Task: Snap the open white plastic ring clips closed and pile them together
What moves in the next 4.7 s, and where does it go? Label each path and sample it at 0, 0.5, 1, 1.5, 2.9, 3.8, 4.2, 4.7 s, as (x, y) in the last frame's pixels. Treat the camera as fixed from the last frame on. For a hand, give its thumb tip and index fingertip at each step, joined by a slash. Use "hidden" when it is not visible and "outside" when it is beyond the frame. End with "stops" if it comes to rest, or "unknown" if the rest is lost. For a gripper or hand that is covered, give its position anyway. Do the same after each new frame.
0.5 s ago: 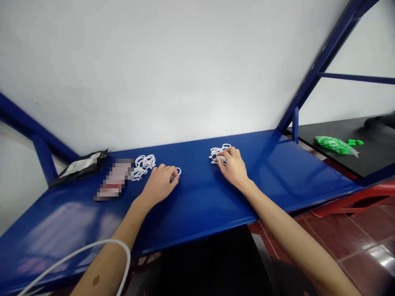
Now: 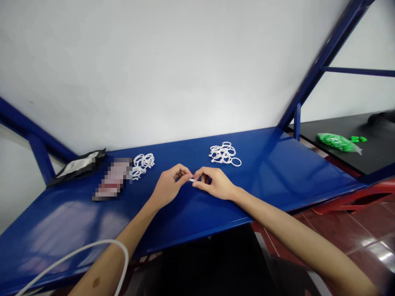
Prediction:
left hand: (191, 174)/(189, 176) (192, 174)/(191, 174) (192, 176)/(195, 178) (145, 163)/(146, 162) (193, 174)/(192, 177) (192, 173)/(192, 181) (191, 176)/(192, 184) (154, 166)/(150, 164)
right hand: (192, 184)/(194, 180) (197, 174)/(195, 173) (196, 178)/(196, 180) (217, 155)/(218, 151) (199, 172)/(198, 172) (198, 175)/(196, 177) (201, 178)/(197, 181) (221, 148)/(221, 149)

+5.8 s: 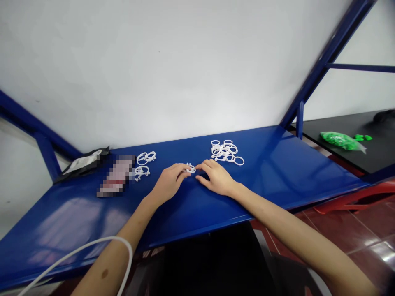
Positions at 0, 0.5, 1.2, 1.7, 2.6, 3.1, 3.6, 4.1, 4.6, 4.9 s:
white plastic ring clip: (191, 169) (193, 175) (198, 163) (190, 172) (194, 177) (224, 150) hidden hidden hidden hidden
white plastic ring clip: (188, 167) (191, 172) (177, 166) (169, 168) (169, 168) (175, 169) (194, 176) (195, 177) (195, 180) (218, 153)
left hand: (188, 172)/(190, 171) (191, 172)/(190, 172) (177, 167)/(178, 167) (189, 168)/(190, 168) (192, 174)/(196, 179) (175, 173)/(174, 174) (192, 173)/(192, 178) (193, 174)/(194, 177) (193, 178)/(194, 185) (161, 169)/(167, 161)
right hand: (197, 176)/(195, 170) (196, 175)/(196, 173) (200, 168)/(201, 168) (194, 181)/(190, 177) (196, 179)/(196, 181) (224, 148)/(222, 147) (200, 172)/(194, 171) (197, 175)/(198, 177) (197, 179)/(199, 181) (216, 150)/(217, 152)

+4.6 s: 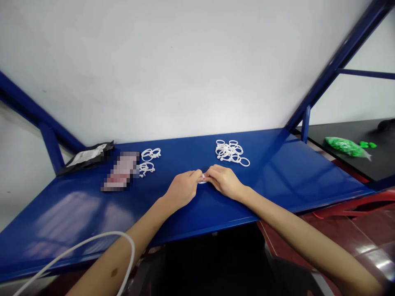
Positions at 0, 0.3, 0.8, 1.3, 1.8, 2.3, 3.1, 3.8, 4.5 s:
white plastic ring clip: (202, 178) (226, 152) hidden hidden hidden hidden hidden hidden hidden
white plastic ring clip: hidden hidden hidden (193, 168) (201, 172) (203, 176) hidden hidden hidden
white plastic ring clip: hidden hidden hidden hidden hidden hidden hidden (194, 166) (196, 178)
left hand: (199, 177)/(200, 184) (167, 166)/(172, 159) (159, 166)/(163, 162) (192, 170)/(195, 167) (200, 171)/(201, 170) (201, 176)/(205, 174) (161, 160)/(159, 161) (199, 172)/(200, 174) (196, 175)/(196, 175)
right hand: (203, 178)/(205, 180) (223, 150)/(224, 152) (231, 148)/(228, 144) (215, 162)/(210, 156) (205, 171)/(202, 173) (204, 176)/(204, 178) (230, 148)/(227, 147) (202, 175)/(198, 171) (204, 172)/(202, 173)

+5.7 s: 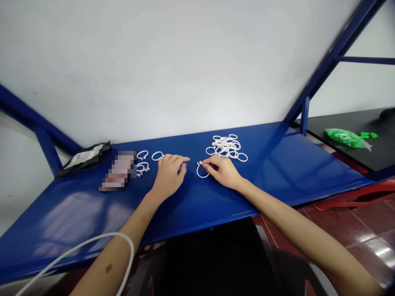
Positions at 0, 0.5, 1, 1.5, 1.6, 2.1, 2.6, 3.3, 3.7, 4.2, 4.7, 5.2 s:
white plastic ring clip: (202, 169) (198, 172) (204, 160) hidden hidden hidden hidden hidden hidden hidden hidden hidden
white plastic ring clip: hidden (173, 165) (174, 163) (176, 161) (182, 161) (198, 168) (201, 171) (202, 176) (236, 142) hidden hidden hidden
white plastic ring clip: (158, 156) (158, 156) (158, 156) (158, 156) (158, 156) (158, 156) (158, 156) (158, 156) (167, 158) (179, 160) (199, 170) (200, 174)
left hand: (184, 164)/(190, 161) (195, 169)/(197, 170) (191, 165)/(191, 161) (176, 166)/(177, 168) (180, 165)/(180, 168) (194, 164)/(193, 167) (198, 168)/(197, 169) (198, 171)/(201, 174) (165, 160)/(165, 155) (180, 160)/(184, 158) (196, 167)/(195, 167) (199, 172)/(199, 174)
right hand: (204, 165)/(201, 166) (200, 170)/(199, 172) (205, 162)/(203, 162) (219, 151)/(215, 150) (217, 153)/(214, 152) (201, 167)/(202, 165) (201, 167)/(201, 169) (201, 174)/(200, 176) (231, 139)/(228, 138) (219, 151)/(217, 149) (201, 169)/(200, 170) (202, 173)/(201, 176)

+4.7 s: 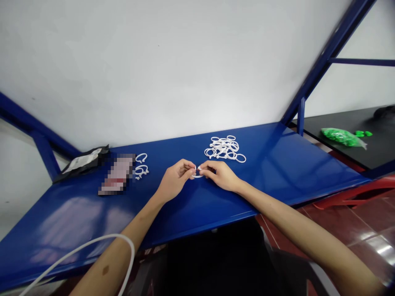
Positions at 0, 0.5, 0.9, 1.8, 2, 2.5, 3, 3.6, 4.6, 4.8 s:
white plastic ring clip: (141, 169) (141, 169) (141, 169) (180, 168) (189, 168) (196, 169) (195, 173) (199, 178) hidden hidden
white plastic ring clip: (141, 157) (141, 157) (141, 157) (141, 157) (141, 157) (141, 157) (141, 157) (141, 157) (154, 159) (157, 161)
left hand: (195, 169)/(194, 169) (197, 174)/(198, 176) (195, 172)/(197, 172) (166, 160)/(171, 158) (189, 169)/(192, 164) (194, 169)/(192, 165) (196, 171)/(196, 167) (196, 175)/(197, 177) (156, 162)/(155, 161) (158, 163)/(158, 165)
right hand: (200, 171)/(198, 172) (201, 174)/(200, 178) (199, 174)/(199, 175) (219, 152)/(217, 151) (202, 170)/(196, 163) (200, 169)/(201, 170) (197, 175)/(199, 173) (200, 177)/(202, 180) (216, 143)/(214, 143) (217, 145)/(214, 144)

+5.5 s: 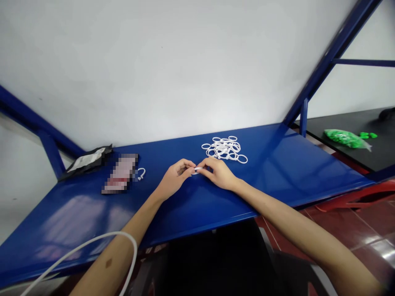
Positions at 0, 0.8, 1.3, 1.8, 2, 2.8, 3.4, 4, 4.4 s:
white plastic ring clip: (196, 170) (195, 171) (195, 172) (200, 158) hidden hidden hidden hidden hidden
white plastic ring clip: (140, 173) (140, 173) (140, 173) (140, 173) hidden hidden (174, 166) (186, 168) hidden
left hand: (194, 168)/(194, 168) (194, 168)/(195, 165) (194, 170)/(193, 172) (180, 161)/(179, 155) (152, 163)/(143, 159) (161, 167)/(155, 165) (163, 171)/(174, 170) (188, 174)/(189, 173) (194, 172)/(194, 175)
right hand: (197, 170)/(197, 171) (197, 169)/(197, 171) (198, 170)/(198, 173) (201, 159)/(200, 161) (213, 142)/(212, 144) (201, 168)/(201, 169) (204, 167)/(203, 169) (200, 173)/(195, 168) (197, 178)/(193, 172)

